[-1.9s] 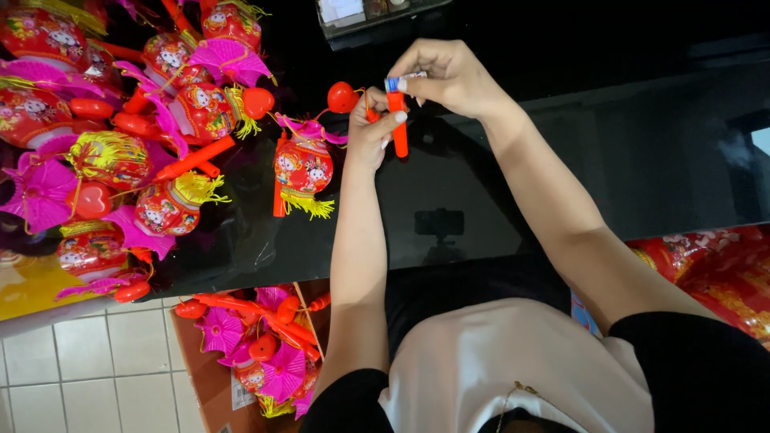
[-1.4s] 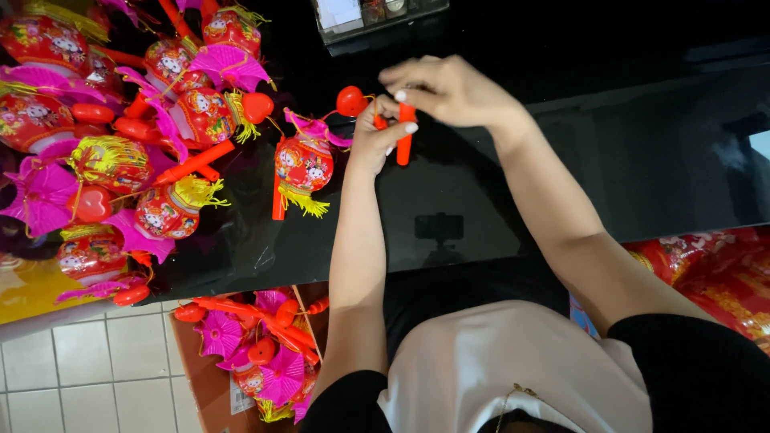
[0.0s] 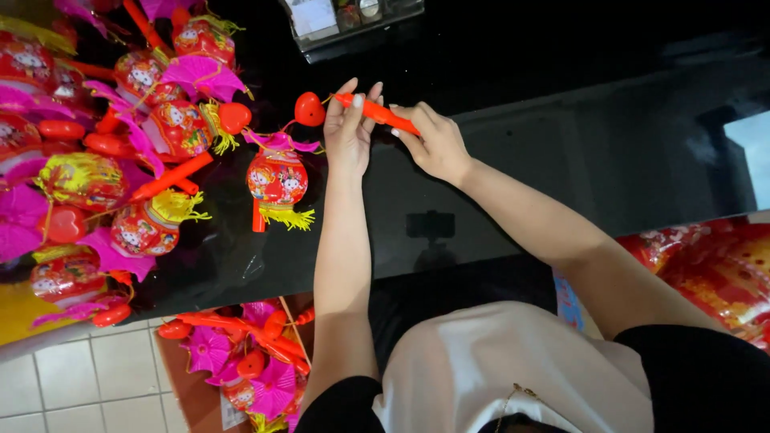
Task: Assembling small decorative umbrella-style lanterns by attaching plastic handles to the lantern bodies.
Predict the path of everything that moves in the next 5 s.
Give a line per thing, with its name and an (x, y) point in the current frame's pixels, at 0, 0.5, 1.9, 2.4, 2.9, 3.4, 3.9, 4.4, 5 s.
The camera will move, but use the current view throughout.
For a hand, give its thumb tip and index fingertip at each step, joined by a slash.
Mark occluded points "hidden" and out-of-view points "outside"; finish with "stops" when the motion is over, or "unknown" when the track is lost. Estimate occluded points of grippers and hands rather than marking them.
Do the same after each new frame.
left hand: (359, 99)/(355, 82) (371, 100)/(362, 85) (379, 106)/(370, 84) (378, 107)/(371, 82) (380, 107)/(372, 83) (383, 108)/(377, 86) (386, 109)/(374, 81) (384, 107)/(374, 88) (388, 108)/(382, 88)
right hand: (399, 130)/(394, 112) (399, 133)/(405, 113) (404, 118)/(399, 124) (402, 120)/(397, 122) (405, 114)/(396, 104) (401, 120)/(391, 124) (398, 122)/(392, 120) (391, 132)/(390, 114) (400, 120)/(389, 121)

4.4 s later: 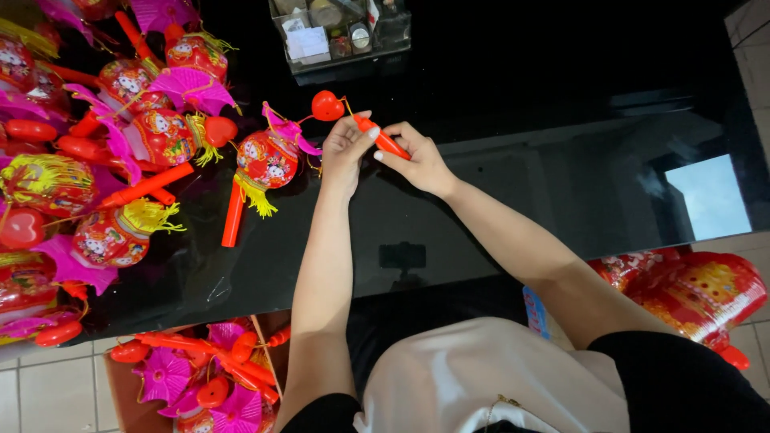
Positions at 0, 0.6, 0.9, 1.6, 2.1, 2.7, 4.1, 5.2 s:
red lantern with pink umbrella top and yellow tassel: (267, 160) (267, 160) (267, 160) (267, 160) (330, 142) (364, 135) (353, 142) (359, 145)
red plastic handle tube: (387, 143) (386, 137) (383, 137) (394, 126) (414, 135) (409, 119) (409, 142) (399, 146)
left hand: (373, 131)/(364, 113) (378, 131)/(373, 112) (381, 134)/(373, 121) (391, 154)/(377, 126) (352, 158)/(307, 120) (347, 144)/(360, 133) (335, 147)/(352, 141) (335, 147)/(356, 141)
right hand: (380, 153)/(379, 137) (389, 143)/(378, 144) (387, 141)/(380, 148) (398, 129)/(388, 137) (410, 115)/(398, 127) (411, 104)/(389, 113) (404, 112)/(387, 138) (401, 118)/(381, 130)

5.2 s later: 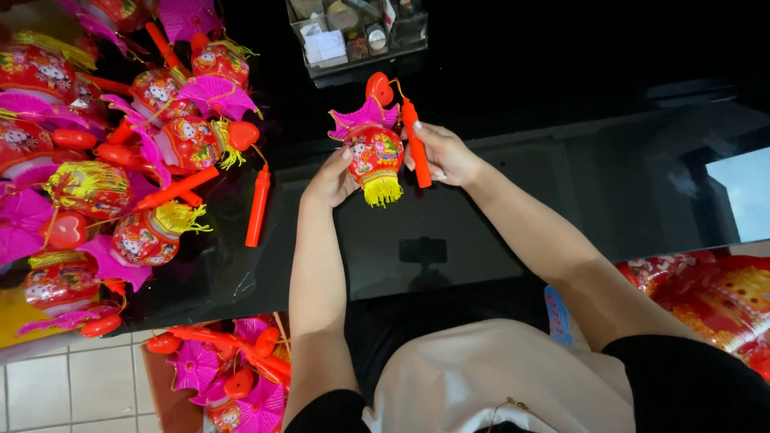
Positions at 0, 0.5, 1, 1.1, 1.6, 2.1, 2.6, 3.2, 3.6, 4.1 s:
red lantern with pink umbrella top and yellow tassel: (374, 153) (370, 150) (371, 149) (370, 148) (371, 148) (368, 146) (367, 140) (385, 156) (385, 181) (415, 221)
red plastic handle tube: (416, 149) (411, 146) (422, 140) (423, 139) (419, 142) (420, 142) (419, 135) (457, 151) (466, 170) (479, 175)
left hand: (353, 151)/(373, 145) (347, 149)/(369, 143) (349, 152)/(371, 143) (348, 151)/(369, 142) (348, 151)/(369, 142) (347, 150)/(364, 136) (346, 144)/(361, 131) (362, 161)/(384, 147) (414, 218)/(378, 154) (432, 253)/(425, 263)
right hand: (418, 121)/(398, 133) (415, 123)/(394, 129) (422, 116)/(403, 125) (426, 115)/(405, 126) (414, 121)/(402, 136) (419, 106)/(417, 155) (419, 117)/(404, 131) (467, 117)/(448, 146) (465, 189)/(446, 150) (476, 218)/(470, 221)

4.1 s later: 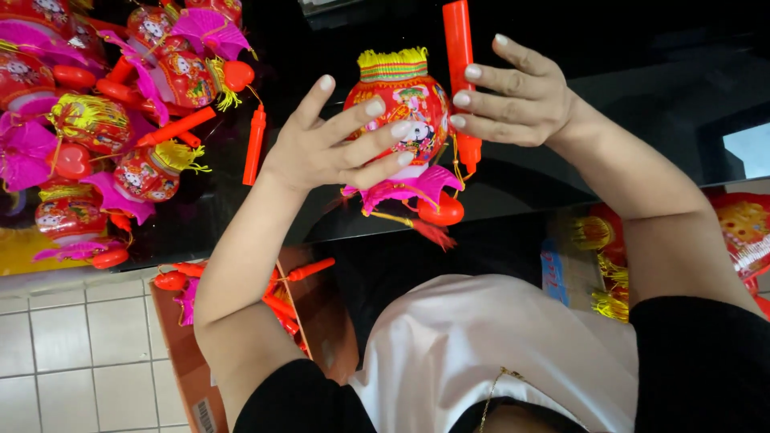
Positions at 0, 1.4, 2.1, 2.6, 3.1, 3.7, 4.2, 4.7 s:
red lantern with pink umbrella top and yellow tassel: (397, 120) (375, 79) (273, 70) stops
red plastic handle tube: (461, 72) (437, 90) (428, 87) (426, 91) (409, 79) (409, 70) (408, 73) (404, 74)
left hand: (416, 162)/(404, 155) (339, 73)/(376, 59) (423, 80)/(420, 111) (400, 62)/(412, 45) (386, 65)/(388, 51) (368, 61)/(372, 53) (364, 61)/(369, 55) (360, 58)/(364, 58)
right hand: (459, 122)/(452, 120) (440, 59)/(417, 77) (418, 62)/(414, 81) (418, 74)/(410, 86) (413, 64)/(420, 92) (416, 74)/(416, 62) (417, 81)/(425, 69) (416, 80)/(420, 74)

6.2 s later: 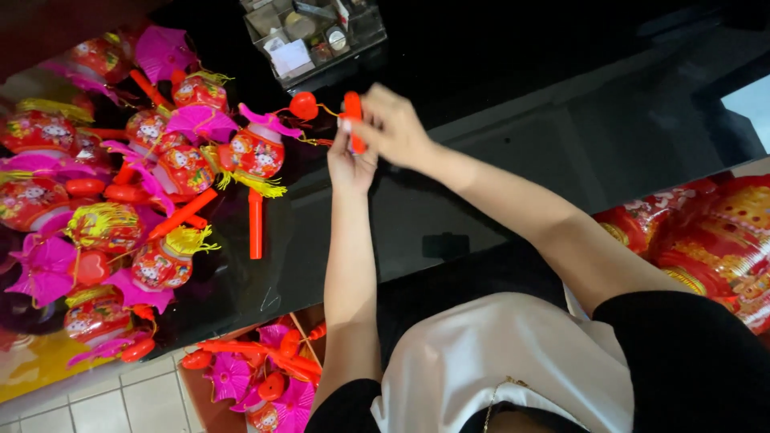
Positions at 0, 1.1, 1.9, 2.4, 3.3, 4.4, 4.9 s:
red plastic handle tube: (355, 121) (359, 115) (388, 125) (367, 137) (373, 133) (364, 129) (368, 129)
left hand: (340, 118)/(356, 111) (341, 120)/(354, 114) (347, 119)/(354, 117) (327, 118)/(343, 115) (332, 117)/(339, 109) (343, 121)/(339, 105) (341, 121)/(333, 105)
right hand: (345, 124)/(365, 128) (364, 130)/(358, 101) (382, 132)/(383, 117) (373, 147)/(375, 141) (377, 142)/(375, 129) (383, 131)/(382, 138) (379, 133)/(377, 127)

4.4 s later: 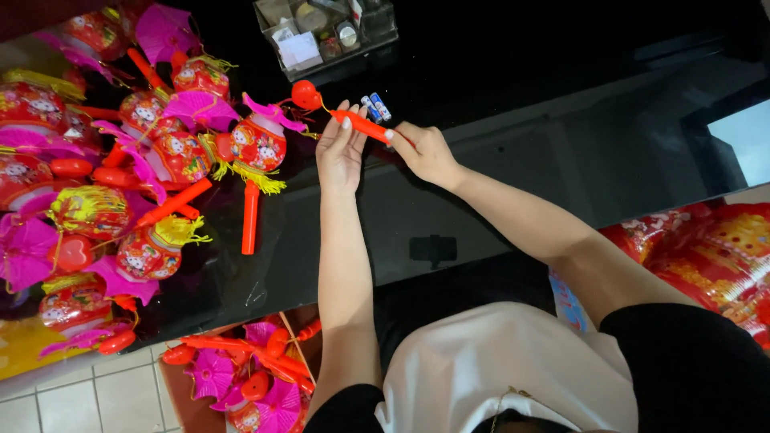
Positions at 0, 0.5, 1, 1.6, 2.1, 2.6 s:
red lantern with pink umbrella top and yellow tassel: (259, 143) (259, 143) (259, 143) (263, 152) (281, 168) (380, 160)
red plastic handle tube: (372, 130) (376, 130) (379, 133) (374, 133) (380, 160) (417, 173)
left hand: (350, 120)/(347, 103) (349, 120)/(341, 102) (350, 124)/(341, 108) (360, 128)/(348, 107) (356, 163)/(341, 136) (336, 239)/(341, 221)
right hand: (391, 133)/(389, 140) (387, 135)/(386, 129) (381, 151)/(384, 125) (378, 144)/(371, 124) (376, 166)/(374, 153) (421, 193)/(404, 171)

